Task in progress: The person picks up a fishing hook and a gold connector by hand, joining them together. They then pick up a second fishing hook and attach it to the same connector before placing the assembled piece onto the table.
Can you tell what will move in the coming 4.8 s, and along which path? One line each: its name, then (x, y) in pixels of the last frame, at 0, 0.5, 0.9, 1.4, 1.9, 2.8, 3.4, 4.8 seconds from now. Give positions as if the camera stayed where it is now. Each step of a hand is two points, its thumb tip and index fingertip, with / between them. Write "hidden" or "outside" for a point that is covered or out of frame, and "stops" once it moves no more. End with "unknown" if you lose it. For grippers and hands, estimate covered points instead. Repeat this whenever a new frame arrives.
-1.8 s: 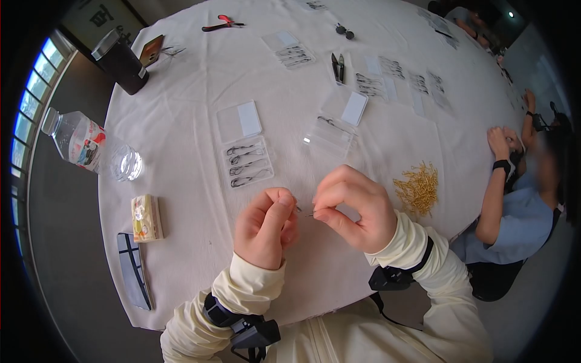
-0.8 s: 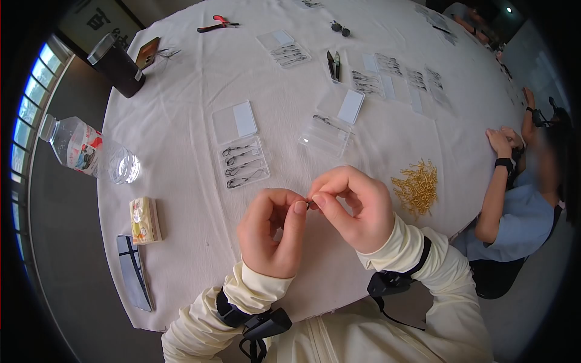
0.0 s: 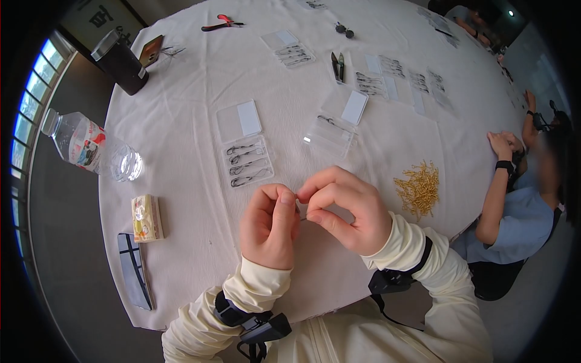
gold connector: hidden (307, 200) (314, 200) hidden hidden hidden (321, 211) (317, 206)
dark fishing hook with cord loop: (302, 218) (312, 207) (314, 204) (316, 202) (319, 200) (319, 207) (323, 210) (324, 203)
left hand: (287, 193)/(293, 199) (303, 198)/(297, 199) (306, 200)/(305, 201) (308, 199)/(306, 200) (309, 200)/(308, 201) (306, 210)/(306, 210) (313, 211)/(318, 214) (307, 206)/(317, 198)
right hand: (315, 209)/(317, 208) (319, 196)/(314, 198) (324, 189)/(324, 194) (321, 192)/(319, 195) (326, 192)/(332, 190) (323, 214)/(336, 206) (323, 221)/(349, 208) (339, 197)/(347, 194)

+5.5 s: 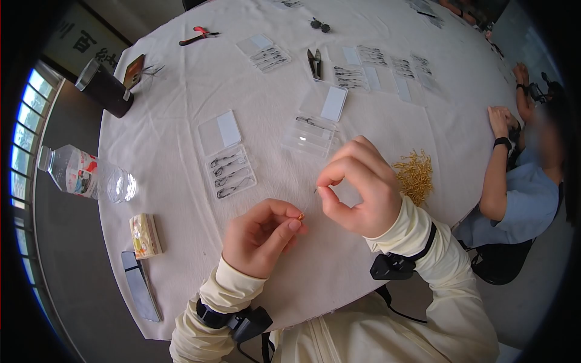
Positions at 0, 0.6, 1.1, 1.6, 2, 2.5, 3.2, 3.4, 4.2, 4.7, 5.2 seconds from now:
gold connector: (300, 216) (284, 205) (294, 212) (288, 206) (287, 206) (285, 205) (284, 205) (288, 206) (275, 199) (283, 200) (289, 202)
dark fishing hook with cord loop: (314, 191) (290, 220) hidden hidden hidden (290, 207) (293, 207) (294, 207) (281, 202) hidden hidden
dark fishing hook with cord loop: (310, 122) (310, 122) (319, 126) (332, 179) (323, 201) (324, 203) (324, 203) (324, 203) hidden hidden (298, 209)
clear plastic hinged box with white label: (317, 119) (317, 119) (317, 119) (317, 119) (317, 119) (310, 125) (430, 69) (434, 73) (460, 97) stops
dark fishing hook with cord loop: hidden hidden hidden (303, 121) (303, 121) (286, 117) (332, 115) stops
left hand: (296, 220)/(297, 214) (280, 207)/(278, 203) (288, 214)/(284, 213) (282, 212)/(279, 210) unknown
right hand: (329, 185)/(333, 185) (318, 211)/(315, 212) (344, 136)/(346, 130) (343, 179)/(350, 176) (333, 195)/(326, 184) (343, 131)/(342, 120) (457, 75)/(453, 68) (465, 82)/(468, 77) (324, 217)/(318, 217) (296, 196)/(295, 191) (296, 202)/(291, 198)

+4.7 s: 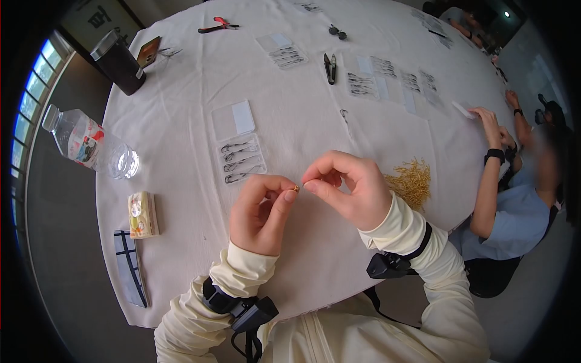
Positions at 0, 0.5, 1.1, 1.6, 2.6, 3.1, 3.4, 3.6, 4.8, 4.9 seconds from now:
gold connector: (296, 188) (301, 191) (303, 193) hidden hidden hidden hidden (309, 191) stops
left hand: (290, 191)/(289, 188) (294, 194)/(292, 195) (298, 199)/(299, 197) (304, 202)/(302, 201) (297, 194)/(299, 198) stops
right hand: (310, 185)/(309, 180) (309, 190)/(305, 185) (311, 188)/(307, 188) (310, 191)/(308, 188) (314, 195)/(316, 188) (315, 193)/(314, 189) (319, 193)/(324, 192) (318, 192)/(324, 188) stops

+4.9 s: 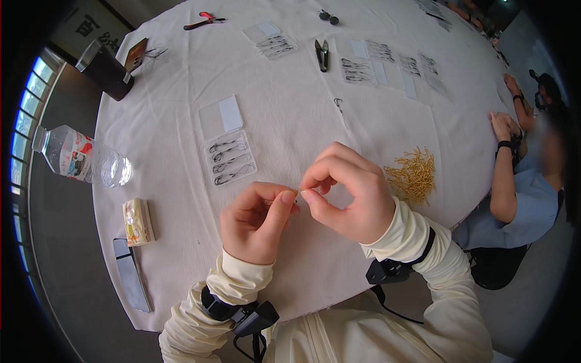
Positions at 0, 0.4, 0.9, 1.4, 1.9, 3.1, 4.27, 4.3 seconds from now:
gold connector: (297, 192) (295, 193) (291, 192) (288, 190) (272, 184) hidden hidden hidden
left hand: (287, 196)/(289, 197) (287, 196)/(289, 199) (290, 196)/(292, 198) (280, 192)/(284, 195) (262, 189)/(270, 193) (286, 199)/(282, 200) stops
right hand: (310, 191)/(313, 186) (304, 190)/(311, 186) (302, 187)/(307, 185) (308, 182)/(305, 183) (298, 202)/(288, 194) (304, 186)/(307, 182) (303, 198)/(309, 189) (302, 199)/(308, 190)

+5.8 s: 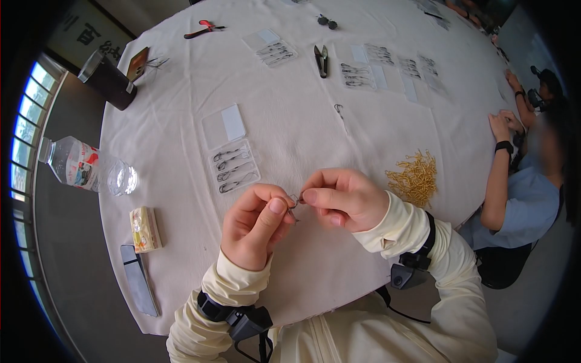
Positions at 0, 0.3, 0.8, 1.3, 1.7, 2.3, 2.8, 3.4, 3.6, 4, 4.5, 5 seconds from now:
dark fishing hook with cord loop: (299, 201) (299, 198) (296, 202) (294, 205) (296, 205) (297, 205) (300, 207) (300, 210) (301, 213) (302, 209) (304, 201) (307, 203)
left hand: (277, 199)/(285, 203) (270, 194)/(277, 199) (287, 205)/(283, 206) (282, 205)/(283, 206) (286, 206)/(282, 207) (286, 206)/(283, 208) (290, 208)/(289, 209) (289, 210)/(290, 214) (283, 208)/(290, 211) (282, 207)/(289, 206) (285, 209)/(290, 205) (291, 214)/(299, 202)
right hand: (308, 194)/(302, 202) (308, 196)/(310, 191) (306, 198)/(305, 194) (310, 204)/(313, 203) (310, 203)/(315, 205) (315, 208)/(318, 206) (313, 210)/(321, 205) (318, 205)/(306, 202) (312, 212)/(304, 208) (311, 210)/(312, 206) (317, 194)/(313, 194) (319, 195)/(321, 192)

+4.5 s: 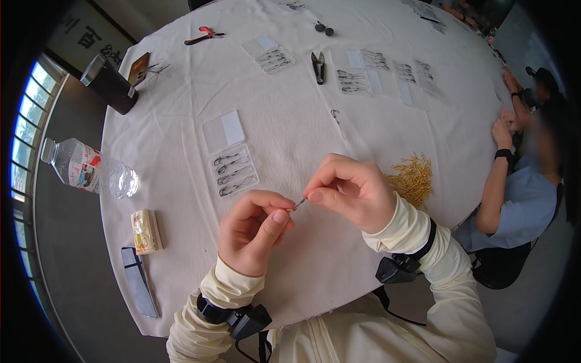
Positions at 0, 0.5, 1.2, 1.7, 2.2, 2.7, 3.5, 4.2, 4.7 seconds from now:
dark fishing hook with cord loop: (300, 202) (304, 204) (302, 204) (305, 198) (308, 192) (303, 201) (297, 214) hidden hidden
left hand: (282, 211)/(287, 206) (288, 216)/(296, 204) (290, 219)/(295, 208) (294, 216)/(291, 212) (281, 204)/(282, 204) (276, 208)/(278, 205) (274, 207)/(274, 207) (282, 211)/(282, 195) (280, 210)/(282, 199)
right hand: (313, 196)/(310, 196) (315, 197)/(317, 193) (315, 194)/(316, 191) (305, 208)/(306, 205) (322, 184)/(321, 182) (307, 208)/(295, 191) (308, 217)/(315, 214) (469, 112)/(471, 111) (466, 123)/(471, 113)

